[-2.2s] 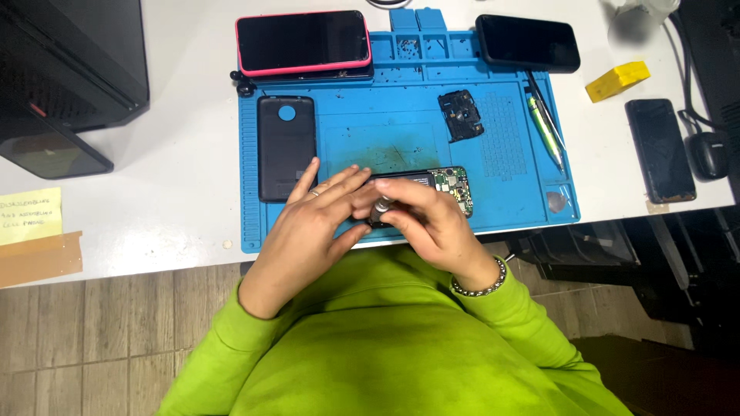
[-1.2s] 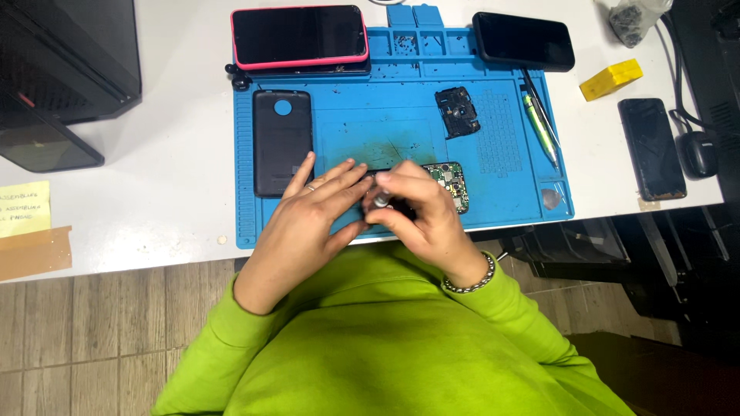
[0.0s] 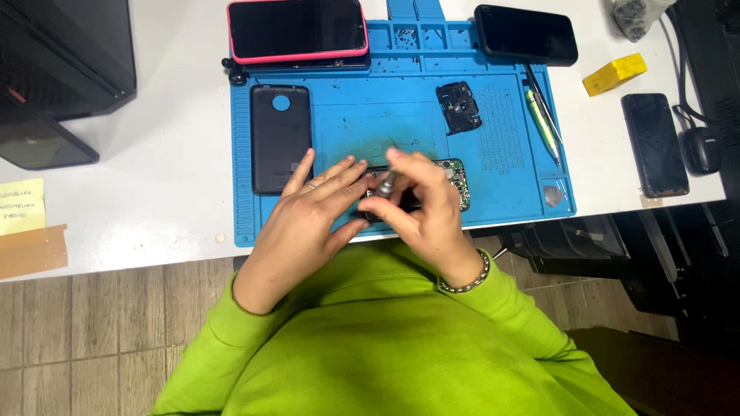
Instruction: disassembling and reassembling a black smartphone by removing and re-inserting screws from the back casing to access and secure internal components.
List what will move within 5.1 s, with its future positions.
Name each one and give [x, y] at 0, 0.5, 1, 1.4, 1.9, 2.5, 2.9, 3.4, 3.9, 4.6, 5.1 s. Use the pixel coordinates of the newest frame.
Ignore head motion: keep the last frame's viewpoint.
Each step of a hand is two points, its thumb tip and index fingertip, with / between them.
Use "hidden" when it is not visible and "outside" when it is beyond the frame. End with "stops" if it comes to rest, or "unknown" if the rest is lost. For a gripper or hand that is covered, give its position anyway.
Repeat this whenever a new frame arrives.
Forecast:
silver precision screwdriver: [385, 186] [378, 191] [370, 207] [400, 191] [528, 138] [529, 142] [529, 143] [526, 146] stops
left hand: [365, 225]/[375, 178] [365, 222]/[377, 176] [364, 224]/[374, 180] [367, 223]/[375, 175] [378, 213]/[389, 165] [417, 142]/[408, 142] [414, 131]/[409, 134] [393, 179]/[397, 178] [357, 199]/[359, 197] [365, 206]/[368, 206] [355, 198]/[361, 195]
right hand: [364, 209]/[390, 161] [369, 213]/[385, 169] [368, 215]/[368, 183] [377, 208]/[422, 169] [511, 141]/[573, 101] [506, 148]/[566, 109] [507, 149]/[568, 108] [501, 147]/[565, 111] stops

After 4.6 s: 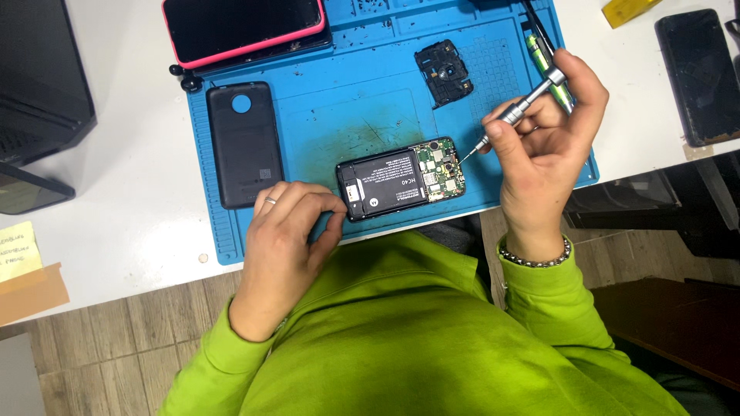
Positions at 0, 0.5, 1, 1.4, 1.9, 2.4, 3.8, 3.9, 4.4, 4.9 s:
silver precision screwdriver: [512, 114] [512, 115] [511, 115] [510, 114] [510, 114] [511, 114] [504, 114] [505, 111] [506, 114] [537, 112]
opened black smartphone: [400, 179] [400, 179] [400, 179] [400, 179] [400, 179] [400, 179] [401, 181] [402, 179] [381, 181] [393, 184]
left hand: [338, 210]/[340, 211] [326, 204]/[330, 201] [313, 187]/[319, 185] [318, 186]/[316, 190] [312, 176]/[312, 176] [382, 111]/[379, 122] [352, 207]/[348, 165] [367, 217]/[358, 162] [348, 221]/[351, 181] [412, 152]/[407, 110]
right hand: [491, 116]/[563, 59] [490, 116]/[563, 60] [490, 117]/[562, 60] [488, 116]/[560, 60] [487, 117]/[559, 61] [489, 115]/[560, 61] [483, 115]/[548, 60] [486, 114]/[549, 59] [489, 118]/[554, 60] [516, 113]/[594, 65]

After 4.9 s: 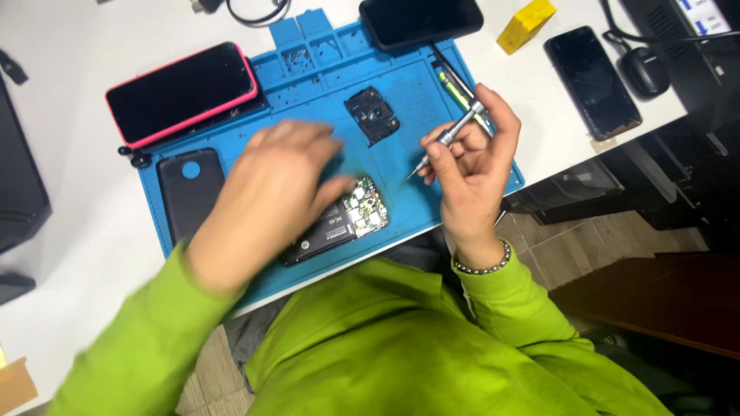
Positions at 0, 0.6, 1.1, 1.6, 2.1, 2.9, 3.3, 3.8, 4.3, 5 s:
silver precision screwdriver: [446, 138] [448, 143] [440, 145] [439, 146] [438, 145] [431, 147] [419, 139] [406, 121] [415, 141] [415, 141]
small black motherboard cover: [372, 114] [372, 108] [364, 201] [362, 203] [366, 204] [366, 205] [367, 205] [368, 208] [363, 207] [369, 218]
left hand: [350, 188]/[339, 153] [362, 121]/[375, 78] [360, 216]/[368, 177] [362, 219]/[361, 179] [367, 234]/[362, 187] [366, 241]/[363, 184] [366, 240]/[363, 177] [367, 244]/[356, 192] [361, 226]/[332, 228] [361, 225]/[337, 244]
right hand: [429, 141]/[481, 94] [431, 148]/[477, 100] [426, 148]/[472, 100] [425, 149]/[469, 99] [425, 149]/[469, 100] [415, 151]/[457, 100] [410, 143]/[441, 83] [392, 166]/[398, 131] [367, 219]/[373, 199] [370, 216]/[374, 216]

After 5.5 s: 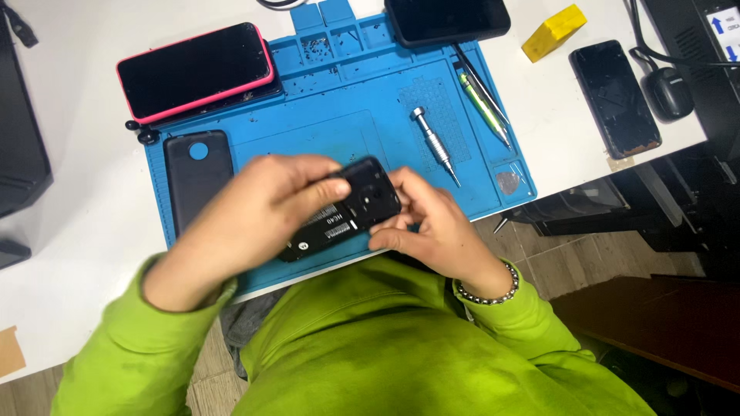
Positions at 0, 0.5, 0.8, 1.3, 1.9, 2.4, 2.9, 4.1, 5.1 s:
silver precision screwdriver: [435, 144] [435, 144] [435, 144] [429, 139] [452, 125] [449, 127] [404, 117] [362, 108] [395, 160]
opened black smartphone: [338, 214] [330, 226] [331, 237] [351, 219] [351, 212] [348, 212] [347, 210] [343, 208] [349, 208]
small black motherboard cover: [370, 193] [364, 207] [365, 221] [382, 202] [379, 200] stops
left hand: [351, 192]/[342, 216] [338, 198]/[351, 219] [338, 213]/[359, 229] [366, 200]/[368, 190] [361, 246]/[350, 181] [359, 243]/[345, 185] [359, 238]/[344, 191] [352, 238]/[339, 198] [353, 237]/[337, 198]
right hand: [369, 233]/[379, 205] [368, 244]/[374, 260] [379, 245]/[374, 261] [419, 156]/[432, 132] [445, 135]/[487, 72] [443, 137]/[482, 77] [401, 129]/[435, 62] [361, 115]/[381, 56] [389, 169]/[410, 146]

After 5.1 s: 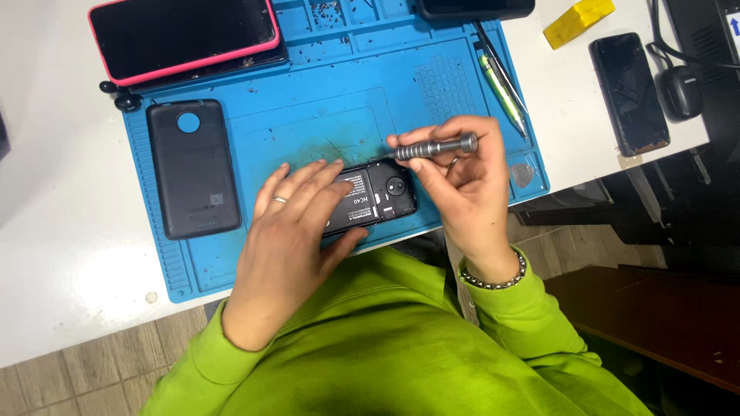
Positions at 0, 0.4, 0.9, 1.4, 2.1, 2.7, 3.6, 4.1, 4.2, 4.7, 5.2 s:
silver precision screwdriver: [425, 150] [421, 156] [420, 159] [423, 163] [423, 173] [423, 174] [423, 175] [420, 170] [419, 171] [419, 172] [416, 163]
left hand: [364, 229]/[349, 187] [363, 230]/[350, 186] [367, 230]/[353, 179] [378, 227]/[363, 165] stops
right hand: [412, 158]/[439, 135] [409, 164]/[436, 147] [411, 167]/[436, 153] [412, 170]/[439, 158] [413, 178]/[437, 170] [413, 178]/[434, 171] [414, 177]/[434, 173] [408, 176]/[430, 166] [409, 177]/[430, 167] [410, 178]/[431, 168] [403, 172]/[427, 158]

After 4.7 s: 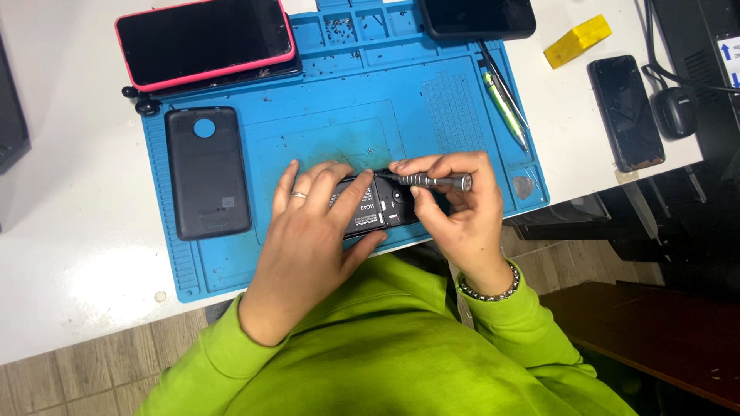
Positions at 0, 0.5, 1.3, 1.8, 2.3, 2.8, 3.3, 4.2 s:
silver precision screwdriver: [425, 180] [423, 172] [395, 142] [393, 145] [400, 138] [395, 143] [392, 149] [395, 149]
left hand: [383, 233]/[369, 177] [382, 233]/[370, 177] [374, 235]/[361, 176] stops
right hand: [416, 186]/[437, 177] [410, 180]/[434, 167] [389, 158]/[404, 92] [395, 153]/[392, 97] [384, 151]/[400, 97] [393, 154]/[398, 102] [396, 159]/[387, 106] [391, 158]/[402, 102]

